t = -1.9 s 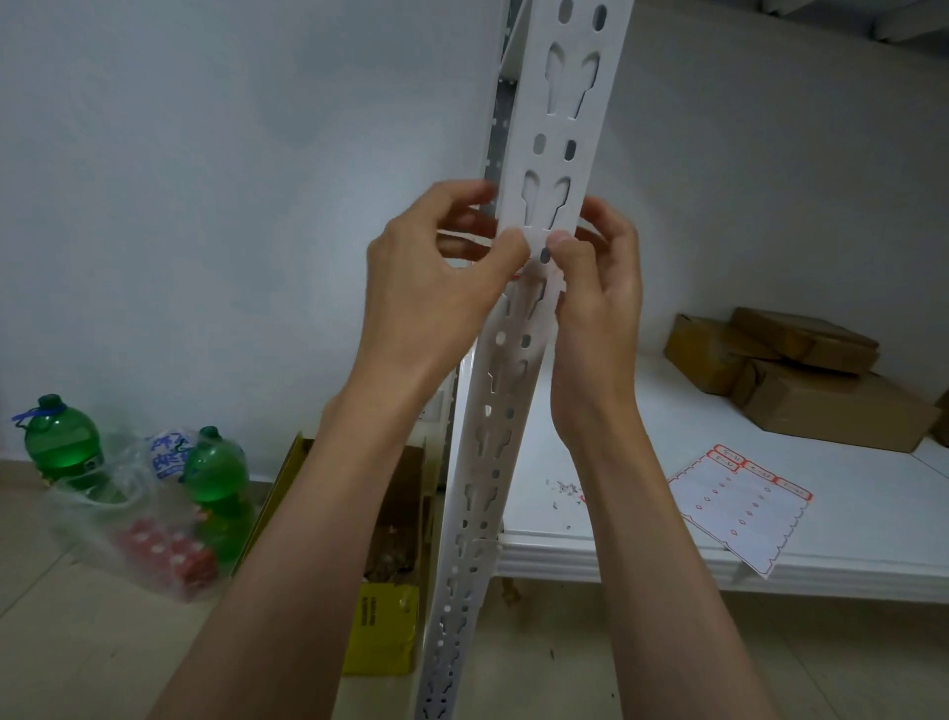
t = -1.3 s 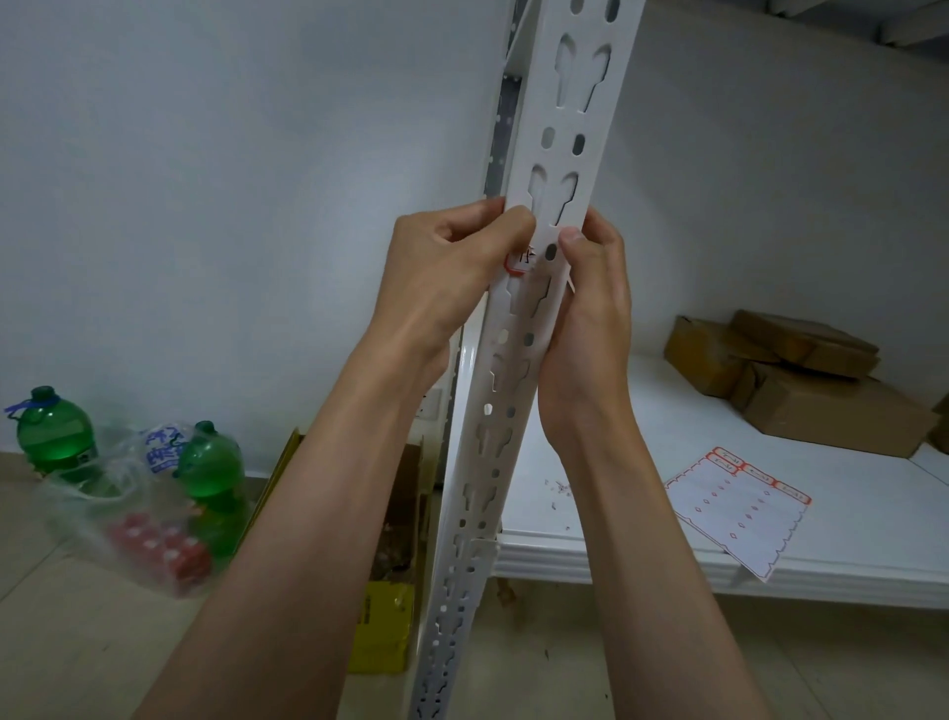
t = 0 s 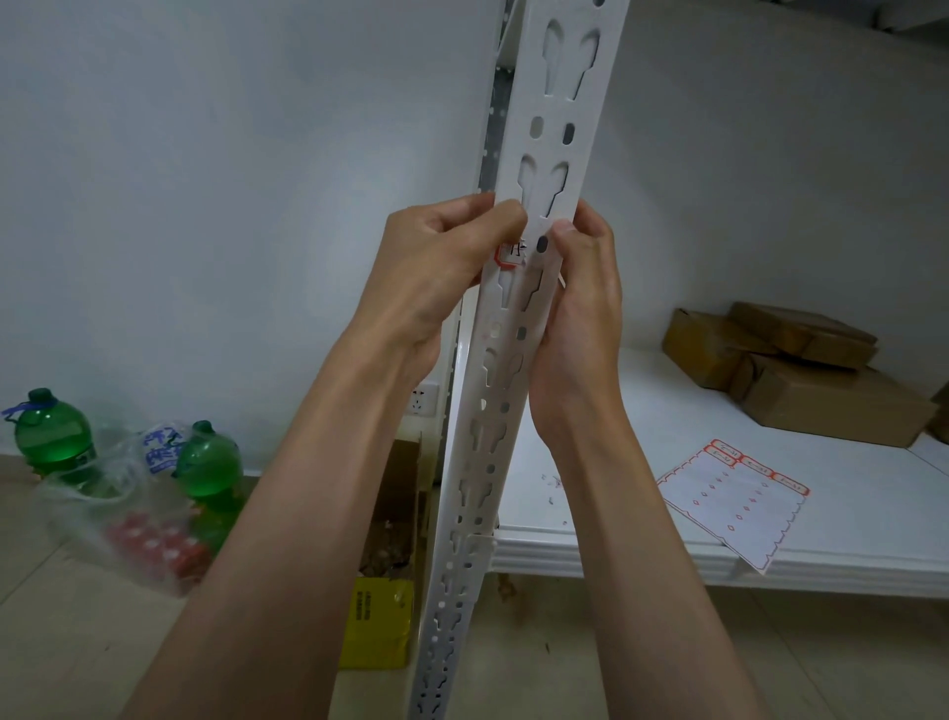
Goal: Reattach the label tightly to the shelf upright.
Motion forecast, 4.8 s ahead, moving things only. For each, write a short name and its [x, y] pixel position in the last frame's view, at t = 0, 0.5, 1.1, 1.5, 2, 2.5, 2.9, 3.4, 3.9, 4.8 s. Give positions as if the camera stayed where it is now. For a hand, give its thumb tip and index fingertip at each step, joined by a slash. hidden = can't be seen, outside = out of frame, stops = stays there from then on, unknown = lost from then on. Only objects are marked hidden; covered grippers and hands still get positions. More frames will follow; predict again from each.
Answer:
left hand: [518, 226]/[535, 247] [505, 235]/[505, 250] [484, 228]/[516, 231] [482, 231]/[505, 242] [474, 229]/[511, 243] [478, 227]/[506, 241] [472, 225]/[513, 230] [461, 216]/[508, 238] [466, 221]/[506, 244] [455, 210]/[450, 204]
right hand: [556, 229]/[542, 201] [559, 224]/[546, 197] [516, 232]/[532, 224] [504, 235]/[514, 229] [514, 248]/[523, 242] [507, 242]/[514, 236] [504, 274]/[517, 263] [509, 214]/[527, 202] [501, 215]/[520, 200] [504, 234]/[519, 229]

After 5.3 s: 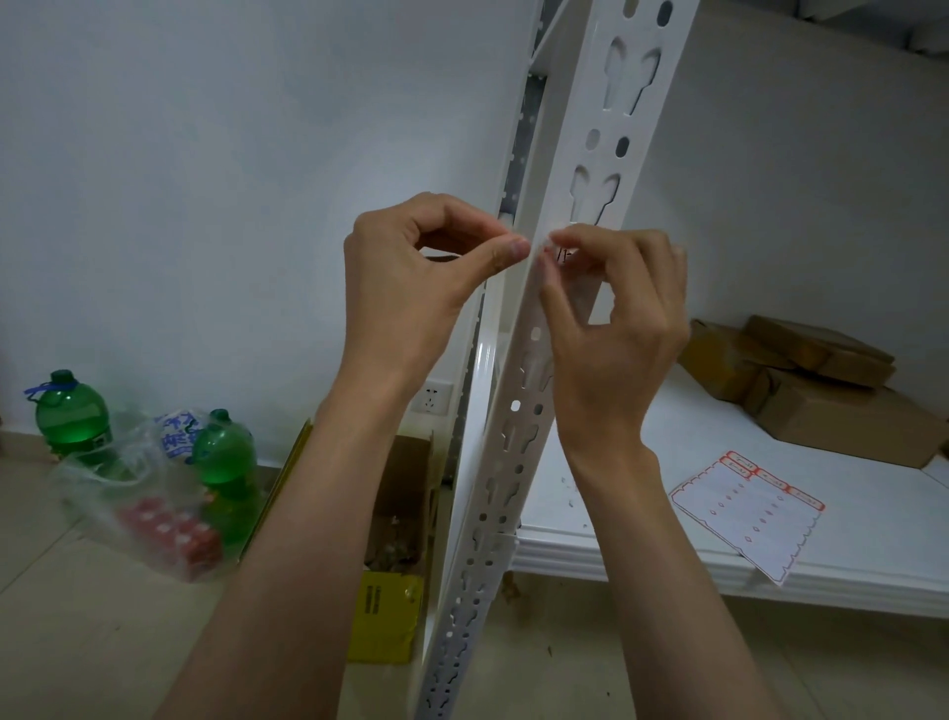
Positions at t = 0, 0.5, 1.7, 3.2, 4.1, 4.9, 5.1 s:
small red-and-white label: [559, 254] hidden hidden [525, 246] [525, 246] [548, 256] [549, 256]
left hand: [522, 232]/[506, 230] [514, 224]/[499, 227] [581, 218]/[593, 215] [586, 475]/[592, 472] [649, 412]/[665, 408] [544, 248]/[561, 274] [543, 239]/[570, 261]
right hand: [551, 254]/[565, 245] [560, 248]/[573, 243] [639, 254]/[672, 261] [626, 477]/[621, 477] [652, 411]/[672, 425] [635, 274]/[616, 253] [616, 247]/[592, 237]

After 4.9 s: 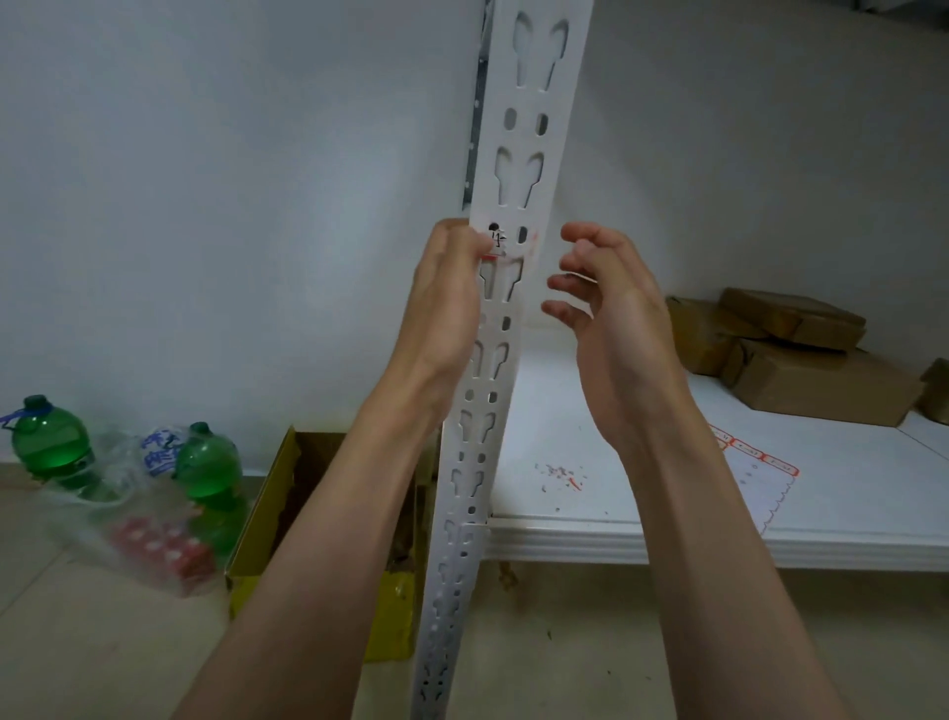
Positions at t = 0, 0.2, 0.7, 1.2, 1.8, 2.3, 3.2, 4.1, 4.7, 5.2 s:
left hand: [478, 234]/[497, 259] [476, 225]/[508, 245] [477, 228]/[509, 256] [479, 227]/[506, 253] [472, 229]/[509, 254] [470, 231]/[512, 262] [473, 234]/[511, 245] [484, 227]/[509, 247] [471, 241]/[505, 248] [478, 248]/[502, 240]
right hand: [575, 254]/[556, 234] [551, 228]/[529, 219] [544, 231]/[525, 222] stops

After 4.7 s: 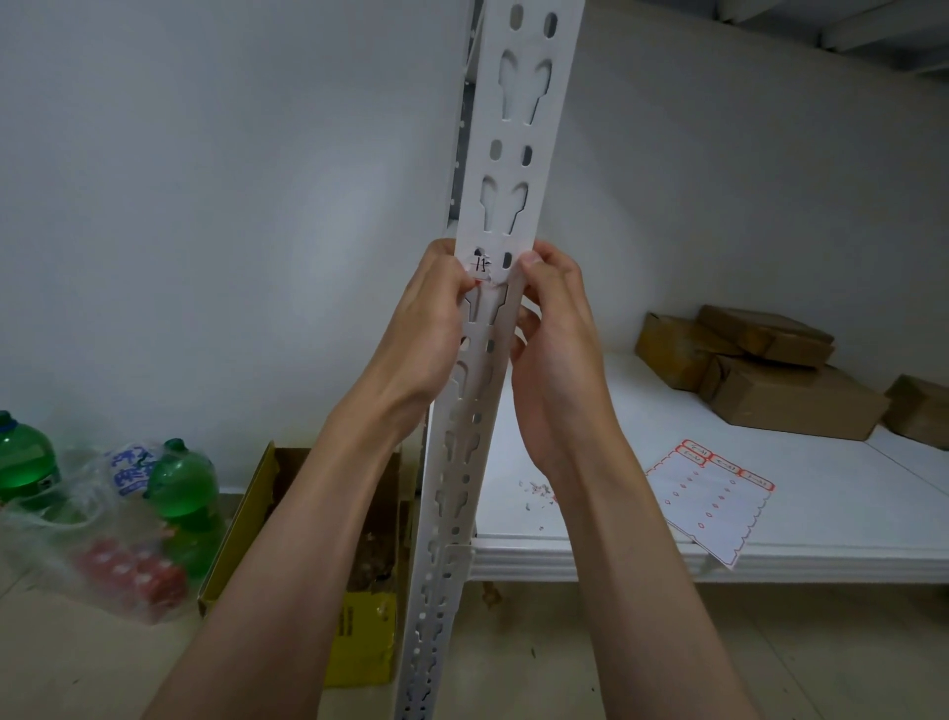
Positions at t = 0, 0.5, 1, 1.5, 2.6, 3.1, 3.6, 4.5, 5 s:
small red-and-white label: [482, 269] [471, 269] [462, 268] [454, 267] [454, 267] [454, 267] [454, 267] hidden hidden
left hand: [457, 264]/[490, 271] [464, 271]/[488, 263] [618, 278]/[628, 259] [557, 442]/[563, 437] [566, 438]/[562, 439] [553, 456]/[559, 432] [601, 393]/[596, 411] [498, 246]/[498, 231] [486, 242]/[495, 230]
right hand: [522, 257]/[507, 244] [526, 260]/[513, 247] [607, 315]/[585, 303] [600, 421]/[586, 424] [589, 455]/[583, 459] [589, 467]/[589, 463] [602, 413]/[597, 402] [505, 251]/[479, 218] [504, 249]/[477, 222]

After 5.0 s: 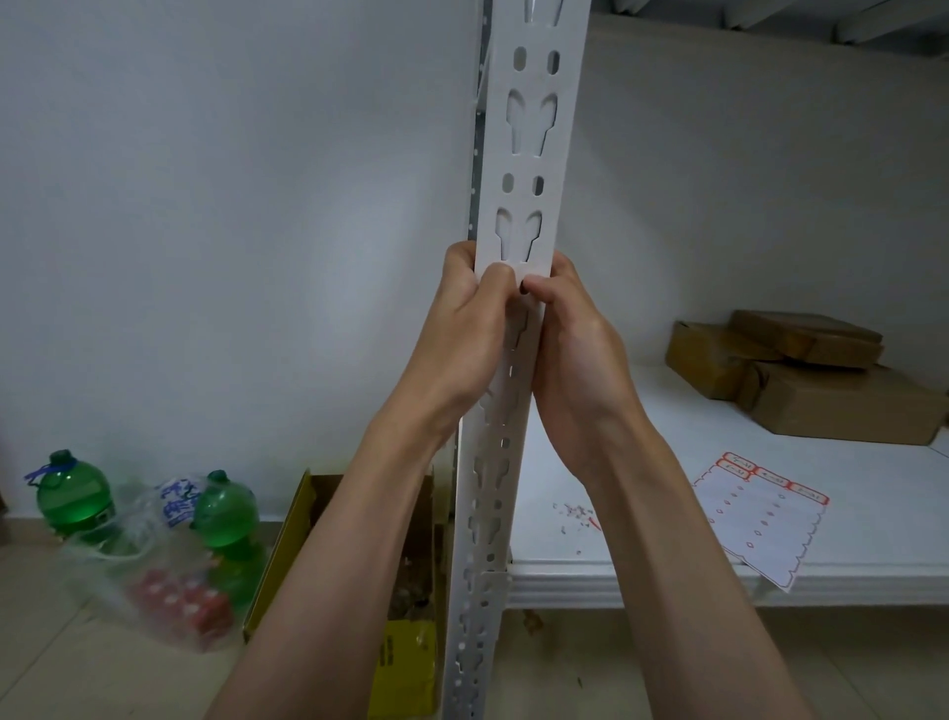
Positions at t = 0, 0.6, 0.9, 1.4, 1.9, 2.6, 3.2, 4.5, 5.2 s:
left hand: [504, 270]/[512, 257] [504, 274]/[518, 260] [502, 260]/[520, 268] [496, 252]/[522, 279] [485, 261]/[513, 290] [479, 262]/[512, 282] [478, 263]/[512, 284] [676, 384]/[661, 360] [612, 312]/[602, 302]
right hand: [521, 276]/[494, 251] [522, 282]/[494, 251] [529, 273]/[558, 224] [512, 284]/[529, 277] [503, 292]/[517, 289] [502, 299]/[524, 276] [516, 305]/[522, 302] [592, 472]/[607, 479] [607, 470]/[596, 464]

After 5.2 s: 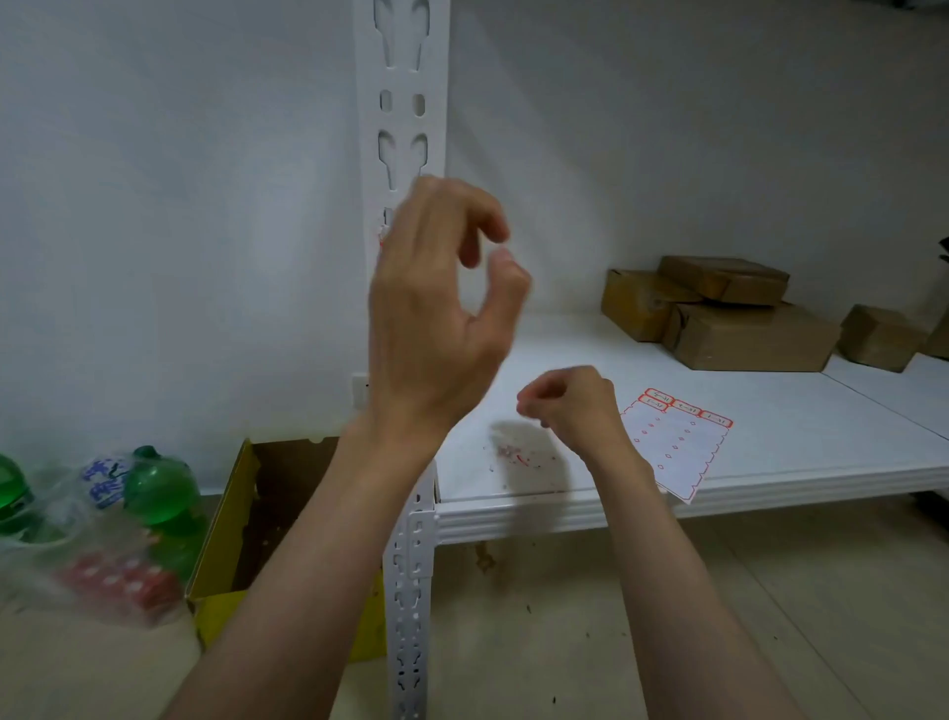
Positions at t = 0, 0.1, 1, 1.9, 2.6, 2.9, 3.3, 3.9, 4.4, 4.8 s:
left hand: [497, 238]/[491, 230] [406, 214]/[400, 188] [387, 222]/[417, 226] [386, 223]/[420, 216] [386, 225]/[418, 216] [385, 225]/[415, 220] [385, 226]/[416, 220] [392, 228]/[414, 217] [397, 219]/[371, 174] [390, 217]/[379, 211]
right hand: [530, 408]/[520, 403] [520, 342]/[509, 345] [398, 225]/[388, 225] [390, 222]/[380, 210] [389, 224]/[378, 211] [389, 227]/[379, 216] [383, 225]/[369, 213] [398, 235]/[375, 221] [424, 186]/[385, 196] [424, 189]/[382, 212]

